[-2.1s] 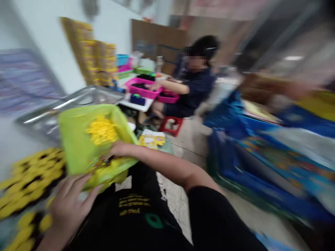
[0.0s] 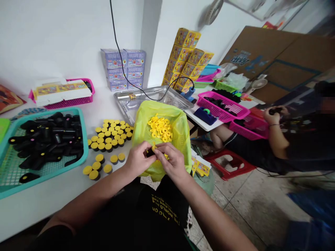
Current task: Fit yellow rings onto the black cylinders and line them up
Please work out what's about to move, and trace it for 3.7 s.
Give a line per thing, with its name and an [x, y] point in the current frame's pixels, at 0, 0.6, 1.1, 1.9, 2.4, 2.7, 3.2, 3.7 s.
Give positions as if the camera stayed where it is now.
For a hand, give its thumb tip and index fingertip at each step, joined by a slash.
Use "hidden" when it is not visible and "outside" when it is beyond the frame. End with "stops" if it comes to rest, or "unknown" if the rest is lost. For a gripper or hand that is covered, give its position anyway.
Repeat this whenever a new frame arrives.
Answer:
black cylinder: [149, 151] [147, 155] [144, 154] [135, 154] [124, 174] [118, 184] [115, 169] [119, 167]
yellow ring: [154, 149] [153, 155] [146, 150] [137, 152] [129, 175] [118, 180] [116, 166] [119, 164]
left hand: [156, 154]/[151, 153] [156, 160]/[152, 154] [147, 153]/[145, 155] [133, 147]/[131, 156] [125, 165]/[129, 175] [114, 180]/[117, 183] [59, 156]/[59, 162] [69, 155]/[69, 152]
right hand: [155, 152]/[154, 154] [152, 153]/[152, 153] [148, 149]/[148, 153] [133, 157]/[134, 147] [128, 176]/[124, 173] [118, 182]/[116, 184] [115, 176]/[114, 173] [113, 188]/[117, 192]

